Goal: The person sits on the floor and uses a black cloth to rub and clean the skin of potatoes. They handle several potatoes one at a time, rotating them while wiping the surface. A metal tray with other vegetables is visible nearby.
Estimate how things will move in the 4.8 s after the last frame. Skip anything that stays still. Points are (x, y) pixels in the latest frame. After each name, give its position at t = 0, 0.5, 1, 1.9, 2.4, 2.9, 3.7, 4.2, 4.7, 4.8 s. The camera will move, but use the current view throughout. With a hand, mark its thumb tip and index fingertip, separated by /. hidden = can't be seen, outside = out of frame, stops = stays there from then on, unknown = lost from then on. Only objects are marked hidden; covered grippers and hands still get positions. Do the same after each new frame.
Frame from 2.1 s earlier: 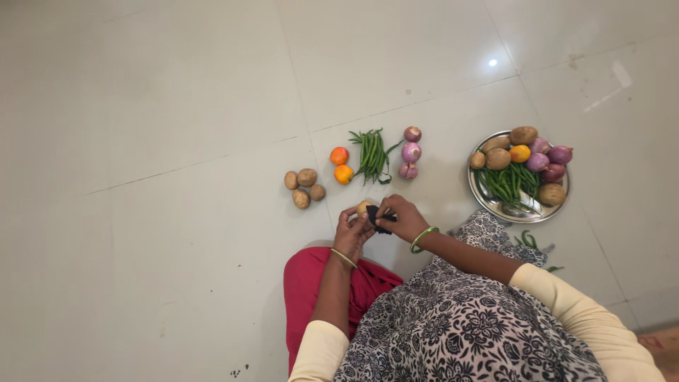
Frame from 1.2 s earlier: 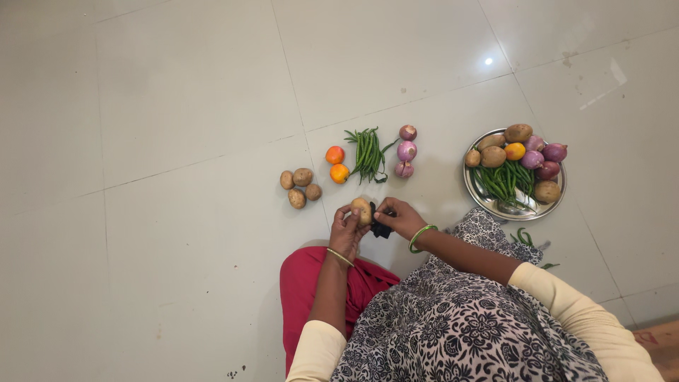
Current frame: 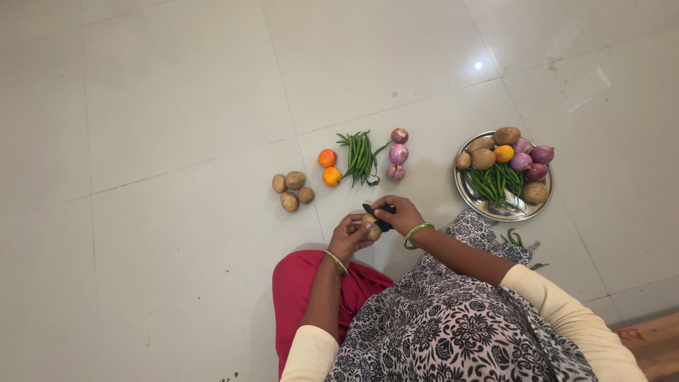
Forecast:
large light-brown potato: (370, 227) (360, 213) (366, 220) (364, 221) (360, 212) (372, 224) (364, 216) (366, 220) (362, 215) (369, 221)
black cloth: (381, 216) (376, 216) (378, 212) (375, 214) (380, 216) (380, 211) (381, 208) (370, 207) (373, 211) (377, 209)
left hand: (368, 224)/(366, 218) (357, 217)/(353, 207) (370, 225)/(367, 212) (368, 221)/(365, 209) (357, 213)/(357, 206) (370, 223)/(368, 213) (358, 214)/(358, 209) (358, 214)/(361, 213) (359, 215)/(359, 208) (365, 220)/(365, 210)

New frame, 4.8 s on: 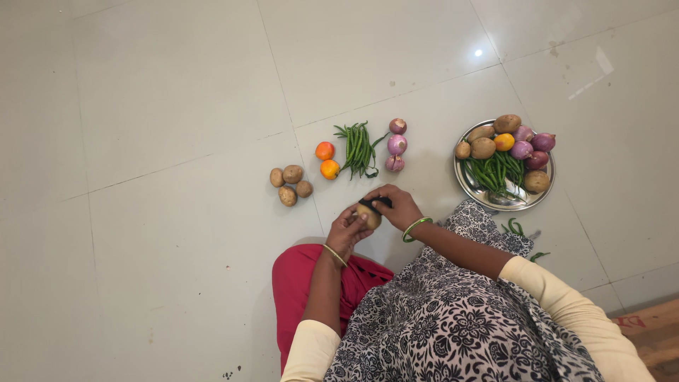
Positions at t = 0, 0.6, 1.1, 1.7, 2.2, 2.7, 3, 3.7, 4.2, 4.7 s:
large light-brown potato: (368, 216) (359, 208) (368, 212) (359, 211) (364, 212) (365, 219) (366, 214) (281, 199) (332, 201) (333, 208)
black cloth: (376, 204) (371, 206) (381, 209) (374, 209) (380, 211) (378, 215) (382, 219) (384, 224) (382, 225) (387, 185)
left hand: (364, 215)/(364, 205) (357, 211)/(351, 204) (363, 214)/(361, 203) (365, 218)/(359, 201) (366, 217)/(358, 205) (373, 226)/(366, 210) (371, 222)/(365, 207) (299, 199)/(277, 191) (340, 212)/(330, 190) (340, 220)/(325, 189)
right hand: (374, 205)/(368, 198) (372, 210)/(367, 200) (377, 196)/(371, 198) (371, 211)/(369, 200) (376, 203)/(371, 202) (375, 213)/(373, 205) (378, 208)/(374, 209) (380, 215)/(376, 215) (380, 217)/(375, 218) (398, 190)/(383, 169)

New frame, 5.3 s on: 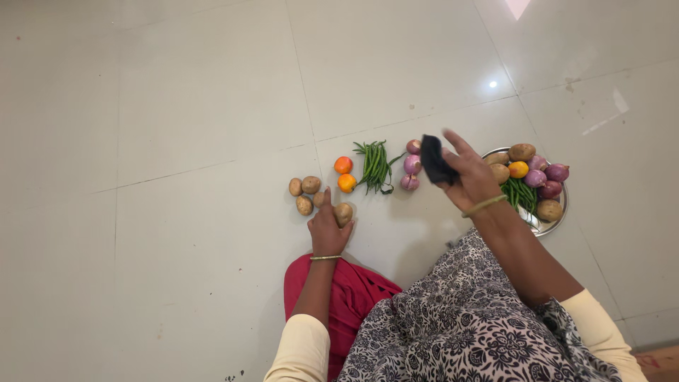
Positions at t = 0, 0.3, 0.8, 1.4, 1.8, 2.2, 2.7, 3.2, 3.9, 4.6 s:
large light-brown potato: (343, 214) (340, 213) (396, 223) (404, 225) (405, 227) (404, 228) (407, 227) (406, 225) (379, 226) (381, 230)
black cloth: (436, 161) (423, 181) (390, 230) (404, 231) (406, 233) (405, 234) (408, 233) (405, 231) (389, 230) (389, 223)
left hand: (354, 224)/(327, 190) (351, 222)/(320, 191) (409, 233)/(384, 210) (395, 365)/(389, 348) outside/(453, 368) (454, 354)/(467, 293) (332, 263)/(274, 195) (360, 235)/(339, 205) (375, 231)/(374, 221) (381, 232)/(382, 224)
right hand: (447, 151)/(443, 132) (431, 171)/(436, 159) (395, 219)/(390, 212) (403, 218)/(398, 213) (403, 220)/(398, 215) (401, 223)/(396, 217) (403, 224)/(399, 216) (401, 220)/(397, 214) (387, 230)/(384, 209) (397, 226)/(382, 210)

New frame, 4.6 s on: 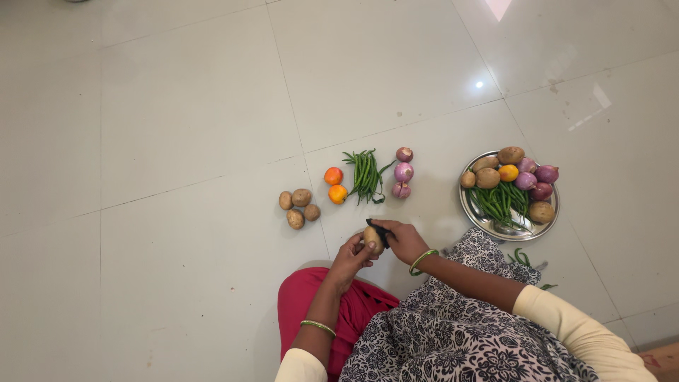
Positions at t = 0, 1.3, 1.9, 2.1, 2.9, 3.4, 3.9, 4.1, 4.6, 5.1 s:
large light-brown potato: (373, 240) (374, 243) (367, 235) (379, 244) (373, 241) (372, 242) (365, 235) (362, 234) (356, 229) (369, 241)
black cloth: (381, 232) (384, 235) (383, 237) (390, 236) (385, 236) (383, 235) (382, 243) (381, 243) (392, 202) (374, 230)
left hand: (373, 242)/(374, 233) (376, 247)/(372, 238) (374, 243)/(368, 232) (382, 251)/(378, 238) (373, 248)/(370, 234) (375, 250)/(370, 236) (368, 244)/(362, 229) (366, 242)/(359, 230) (350, 228)/(357, 231) (367, 238)/(369, 238)
right hand: (389, 235)/(373, 220) (386, 238)/(383, 229) (384, 236)/(384, 228) (389, 234)/(387, 227) (385, 233)/(386, 226) (382, 235)/(380, 227) (381, 238)/(382, 234) (379, 239)/(377, 233) (399, 199)/(388, 188) (386, 228)/(375, 225)

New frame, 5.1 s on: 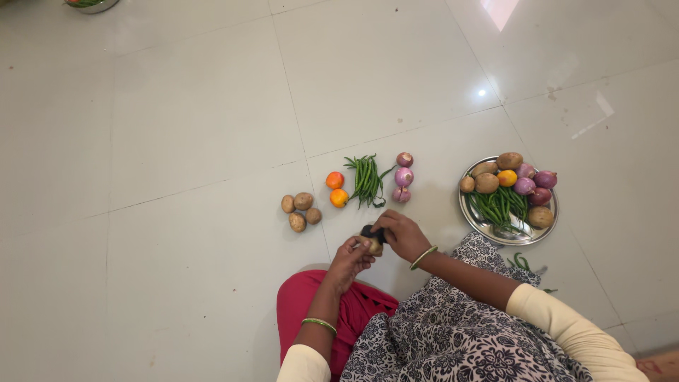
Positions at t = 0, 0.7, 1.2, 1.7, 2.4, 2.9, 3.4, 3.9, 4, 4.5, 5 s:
black cloth: (375, 233) (385, 235) (386, 243) (390, 240) (390, 243) (389, 244) (396, 245) (389, 242) (390, 241) (391, 242) (387, 238)
left hand: (368, 242)/(370, 242) (368, 243)/(369, 239) (368, 242)/(365, 240) (379, 254)/(376, 247) (383, 258)/(379, 251) (378, 247)/(372, 240) (386, 255)/(381, 243) (381, 248)/(372, 239) (384, 252)/(376, 241) (378, 243)/(371, 231) (384, 256)/(379, 238)
right hand: (386, 232)/(375, 229) (380, 236)/(380, 230) (383, 244)/(383, 237) (387, 239)/(386, 235) (384, 241)/(384, 237) (385, 246)/(388, 238) (390, 232)/(388, 236) (385, 242)/(387, 236) (386, 242)/(387, 236) (389, 233)/(383, 231) (390, 238)/(383, 229)

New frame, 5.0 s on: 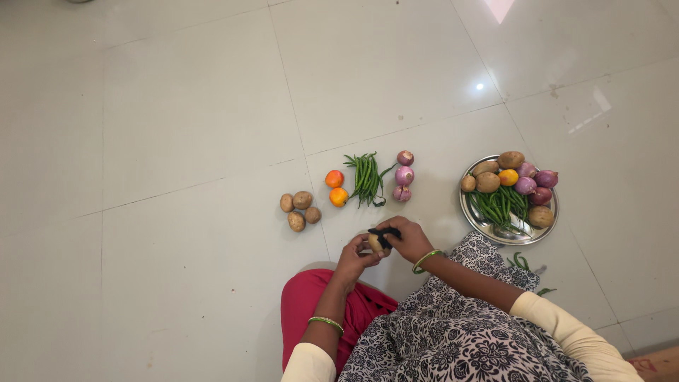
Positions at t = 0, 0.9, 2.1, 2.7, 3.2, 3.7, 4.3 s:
left hand: (382, 254)/(376, 236) (381, 255)/(376, 236) (379, 247)/(380, 240) (370, 237)/(365, 233) (376, 243)/(373, 233) (369, 237)/(367, 231) (376, 243)/(375, 232)

